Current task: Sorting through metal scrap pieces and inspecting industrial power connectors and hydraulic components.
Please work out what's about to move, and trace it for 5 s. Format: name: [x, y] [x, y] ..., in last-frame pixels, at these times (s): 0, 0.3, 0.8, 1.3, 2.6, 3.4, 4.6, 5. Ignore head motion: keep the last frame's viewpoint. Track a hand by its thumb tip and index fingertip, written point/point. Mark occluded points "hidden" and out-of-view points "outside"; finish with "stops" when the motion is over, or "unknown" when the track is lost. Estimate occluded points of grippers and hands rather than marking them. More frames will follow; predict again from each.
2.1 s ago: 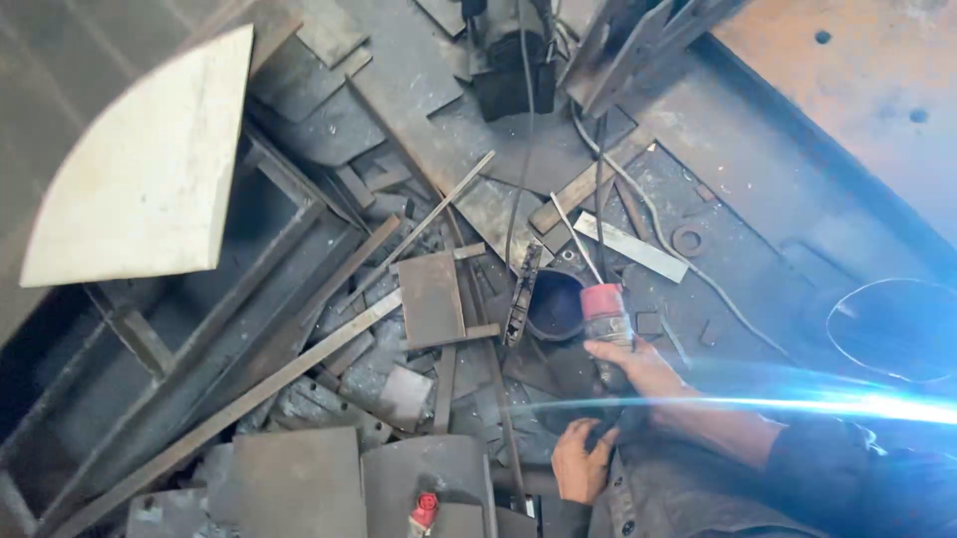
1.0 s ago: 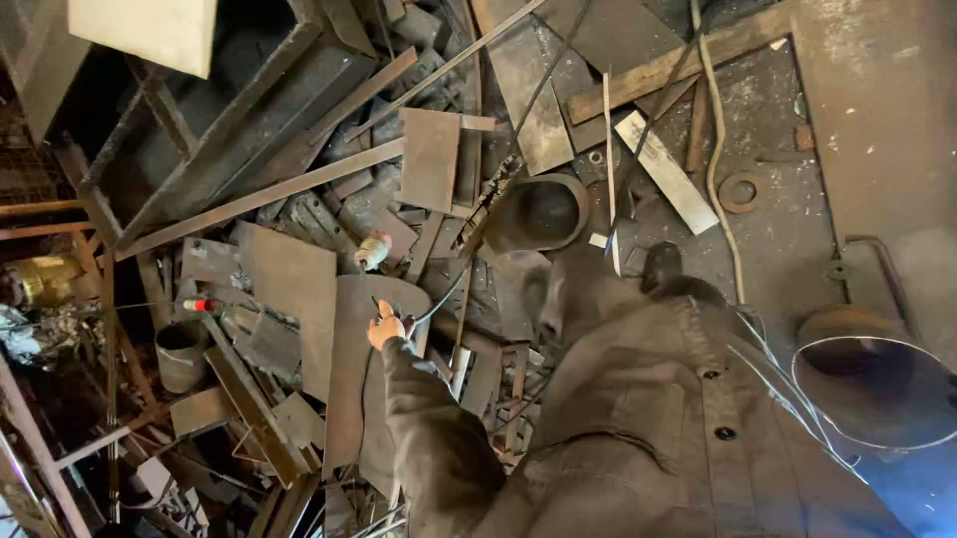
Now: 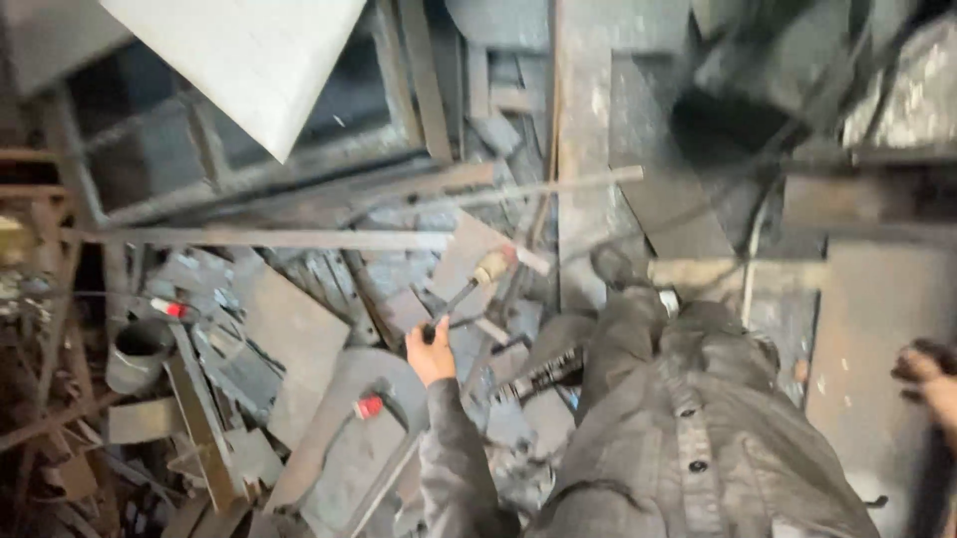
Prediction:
faded pink and grey industrial plug with cable: [495, 265] [489, 193] [536, 44] outside outside hidden hidden hidden
left hand: [446, 321]/[428, 325] [436, 263]/[422, 271] [469, 29]/[457, 45] outside outside outside outside outside
right hand: [919, 355]/[929, 348] [814, 308]/[818, 305] [762, 78]/[772, 91] outside outside outside unknown

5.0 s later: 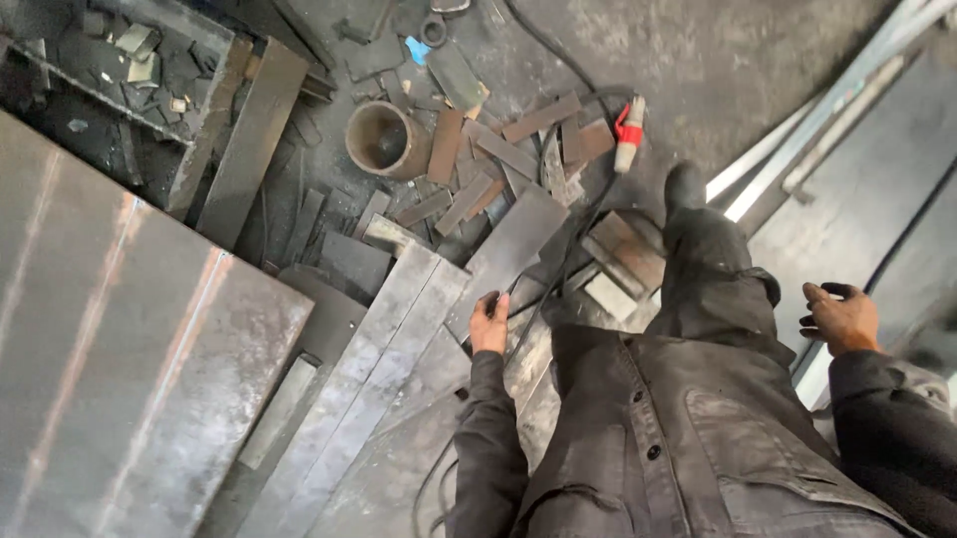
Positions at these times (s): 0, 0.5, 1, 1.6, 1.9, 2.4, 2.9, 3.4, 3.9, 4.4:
red and white industrial socket with flip lid: [627, 148] [627, 148] [627, 148] [631, 141] [639, 161] [666, 159] [624, 217] [619, 330] outside outside
red and grey ribbed industrial plug: [636, 114] [636, 114] [636, 114] [625, 116] [642, 145] [640, 138] [607, 134] hidden hidden hidden
left hand: [505, 297]/[495, 293] [580, 286]/[565, 301] [649, 161]/[619, 165] [649, 155]/[625, 166] [658, 165]/[644, 187] [673, 170]/[676, 185] [648, 216]/[638, 226] [648, 350]/[615, 344] outside outside
right hand: [805, 288]/[816, 289] [655, 114]/[653, 114] [636, 153]/[639, 159] [641, 134]/[650, 138] [645, 155]/[667, 155] [630, 141]/[643, 145] [636, 179]/[648, 190] [579, 307]/[577, 305] outside outside

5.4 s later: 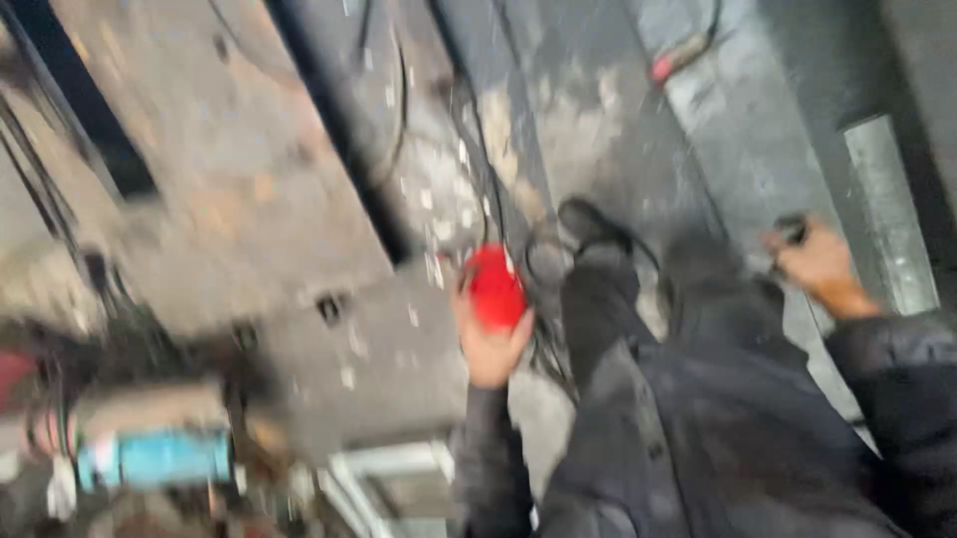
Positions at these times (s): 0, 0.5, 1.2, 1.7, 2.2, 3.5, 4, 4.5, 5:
faded pink and grey industrial plug with cable: [674, 61] [674, 61] [628, 124] [629, 143] [584, 58] [464, 9] outside outside outside
red and white industrial socket with flip lid: [496, 296] [551, 279] [589, 269] [610, 261] [596, 172] [493, 99] [686, 24] outside outside
left hand: [536, 316]/[478, 272] [551, 179]/[508, 141] [557, 171]/[519, 142] [552, 177]/[518, 96] [449, 120]/[405, 22] [388, 8]/outside [542, 6]/outside [505, 82]/[526, 82] [418, 133]/[431, 141]
right hand: [765, 237]/[783, 226] [701, 98]/[713, 72] [634, 111]/[621, 86] [638, 92]/[570, 82] [502, 22]/outside outside outside outside outside

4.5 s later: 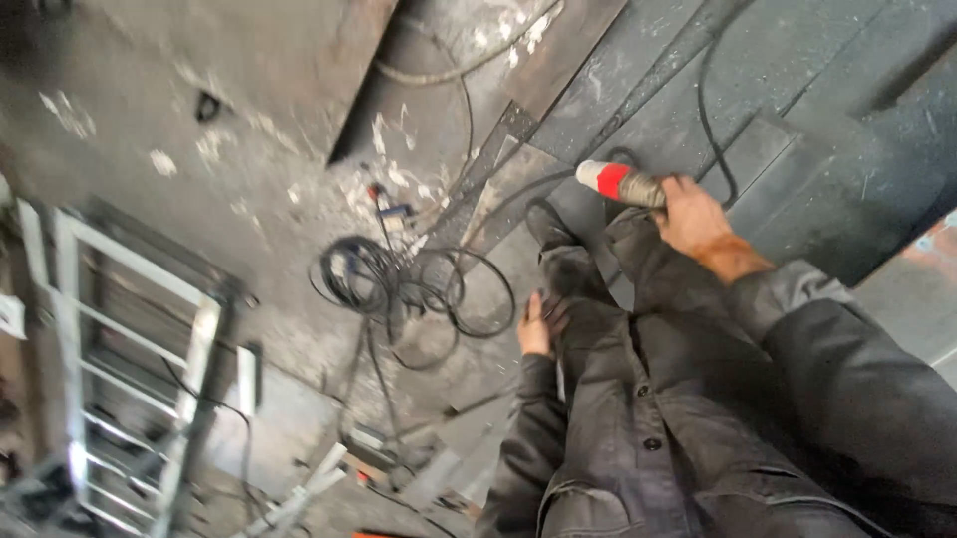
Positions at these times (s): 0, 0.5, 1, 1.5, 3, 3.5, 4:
faded pink and grey industrial plug with cable: [641, 190] [637, 127] stops
red and white industrial socket with flip lid: [604, 178] [615, 106] stops
left hand: [533, 295]/[541, 291] [450, 241]/[450, 241] [627, 25]/[613, 44] outside outside unknown
right hand: [655, 218]/[666, 187] [825, 239]/[845, 218] unknown

